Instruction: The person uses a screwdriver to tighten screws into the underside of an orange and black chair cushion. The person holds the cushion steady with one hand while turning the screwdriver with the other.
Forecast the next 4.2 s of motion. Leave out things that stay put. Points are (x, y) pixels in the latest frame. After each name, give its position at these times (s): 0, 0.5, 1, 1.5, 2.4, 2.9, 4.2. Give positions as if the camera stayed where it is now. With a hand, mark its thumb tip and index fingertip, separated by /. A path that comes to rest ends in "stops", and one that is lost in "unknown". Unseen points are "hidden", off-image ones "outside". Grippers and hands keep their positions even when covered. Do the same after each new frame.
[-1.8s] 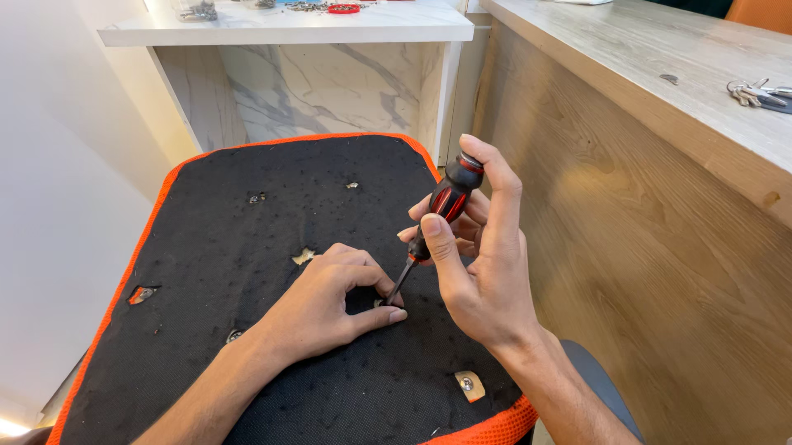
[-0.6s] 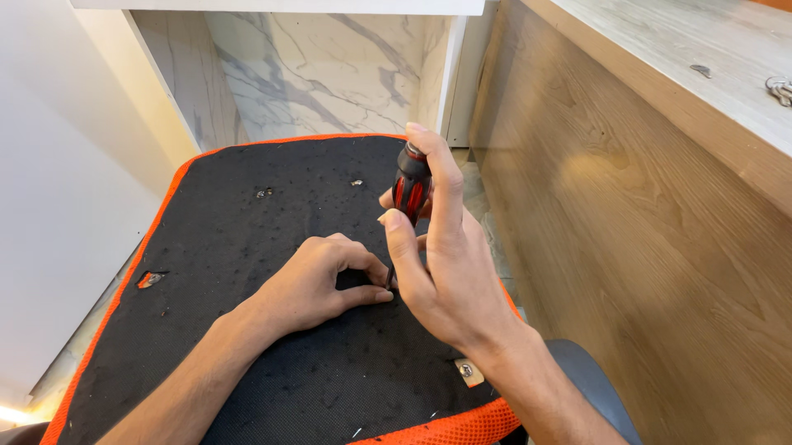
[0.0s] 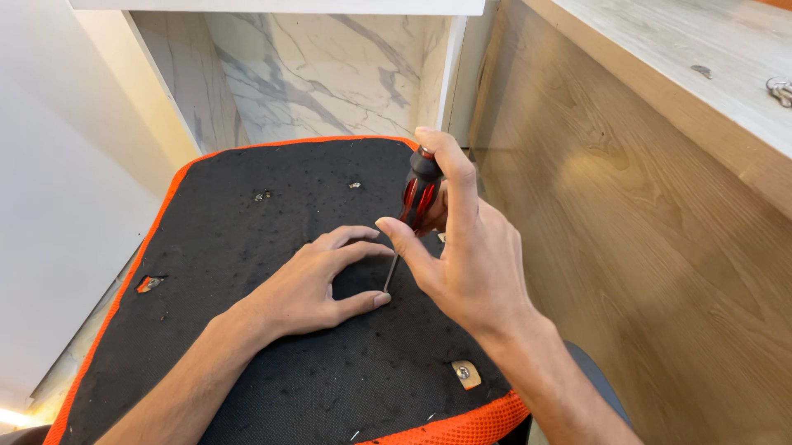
red and black screwdriver: (415, 208) (400, 202) (404, 197) (409, 193) (407, 201) (419, 196) (402, 193)
left hand: (381, 304)/(386, 258) (384, 300)/(384, 259) (383, 292)/(385, 252) (365, 320)/(372, 272) (337, 320)/(336, 265) stops
right hand: (390, 225)/(436, 136) (380, 213)/(407, 112) (386, 215)/(419, 125) (392, 194)/(422, 98) (380, 204)/(424, 114) (410, 201)/(447, 119) (396, 209)/(377, 204)

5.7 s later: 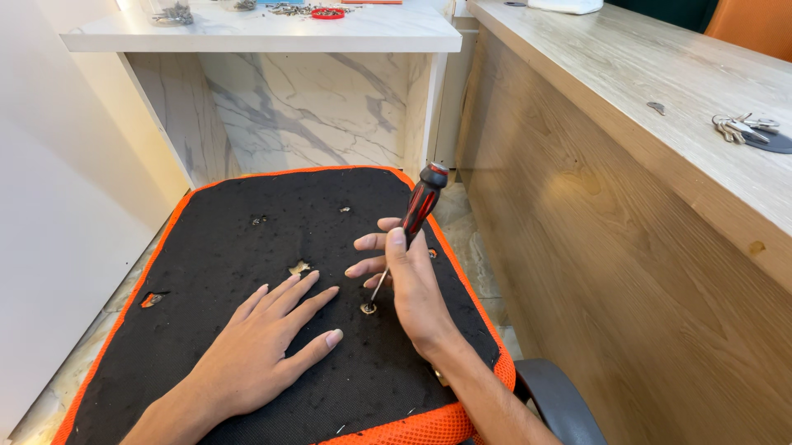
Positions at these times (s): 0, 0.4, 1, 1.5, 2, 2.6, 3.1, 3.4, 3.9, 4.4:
red and black screwdriver: (412, 226) (410, 225) (386, 226) (373, 225) (377, 224) (388, 228) (405, 227) (387, 226) (378, 225) (410, 233)
right hand: (400, 230)/(380, 224) (390, 234)/(375, 230) (386, 239)/(360, 227) (367, 238)/(353, 232) (373, 237)/(356, 231) (372, 241)/(364, 235) (389, 237)/(370, 232) (370, 237)/(362, 235) (370, 241)/(362, 232) (383, 242)/(376, 230)

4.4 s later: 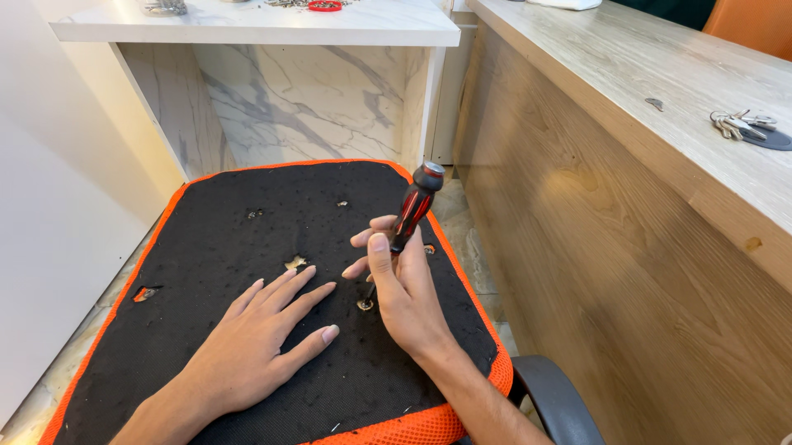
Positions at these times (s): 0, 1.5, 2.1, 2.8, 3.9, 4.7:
red and black screwdriver: (406, 229) (404, 224) (383, 225) (405, 231) (362, 236) (357, 225)
left hand: (327, 336)/(329, 285) (325, 331)/(315, 281) (312, 322)/(293, 273) stops
right hand: (380, 238)/(372, 226) (402, 233)/(374, 223) (378, 241)/(364, 232) (391, 240)/(372, 234) (346, 249)/(339, 247) (361, 239)/(338, 238)

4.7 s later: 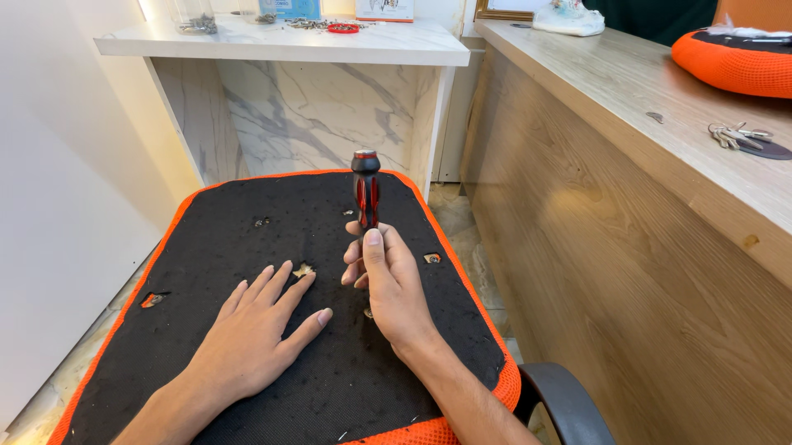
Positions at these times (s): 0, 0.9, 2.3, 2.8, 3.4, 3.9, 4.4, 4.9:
red and black screwdriver: (368, 220) (376, 219) (379, 218) (379, 218) (380, 222) (398, 225) (396, 218) (390, 217)
right hand: (371, 232)/(349, 233) (379, 228)/(357, 229) (386, 223)/(358, 225) (385, 224)/(358, 226) (369, 228)/(361, 234) (378, 228)/(366, 232) (395, 223)/(368, 224) (398, 223)/(361, 224)

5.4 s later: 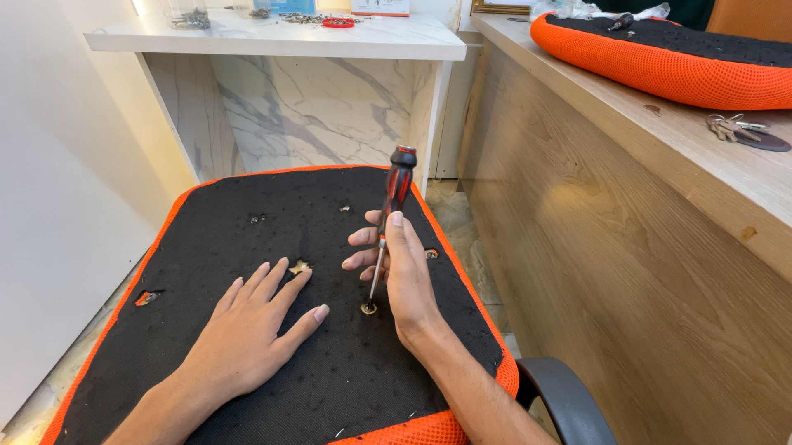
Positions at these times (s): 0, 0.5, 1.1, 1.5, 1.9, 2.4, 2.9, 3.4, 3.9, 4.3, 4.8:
red and black screwdriver: (390, 214) (391, 214) (371, 217) (380, 213) (386, 216) (391, 213) (394, 218) (402, 219) (388, 214) stops
right hand: (399, 219)/(365, 220) (398, 216)/(369, 214) (364, 223)/(358, 227) (381, 218)/(359, 219) (370, 224)/(358, 215) (389, 220)/(364, 219) (370, 224)/(364, 216) (388, 220)/(371, 218) stops

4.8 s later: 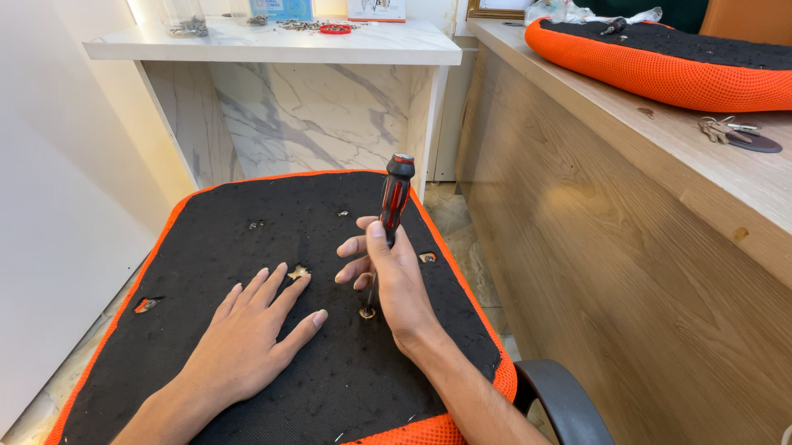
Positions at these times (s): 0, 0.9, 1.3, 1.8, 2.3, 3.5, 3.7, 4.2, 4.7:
right hand: (382, 226)/(360, 229) (372, 228)/(356, 232) (372, 227)/(359, 232) (386, 223)/(364, 223) (380, 225)/(358, 221) (371, 225)/(363, 222) (397, 220)/(362, 221) (393, 221)/(362, 219) (384, 222)/(355, 224)

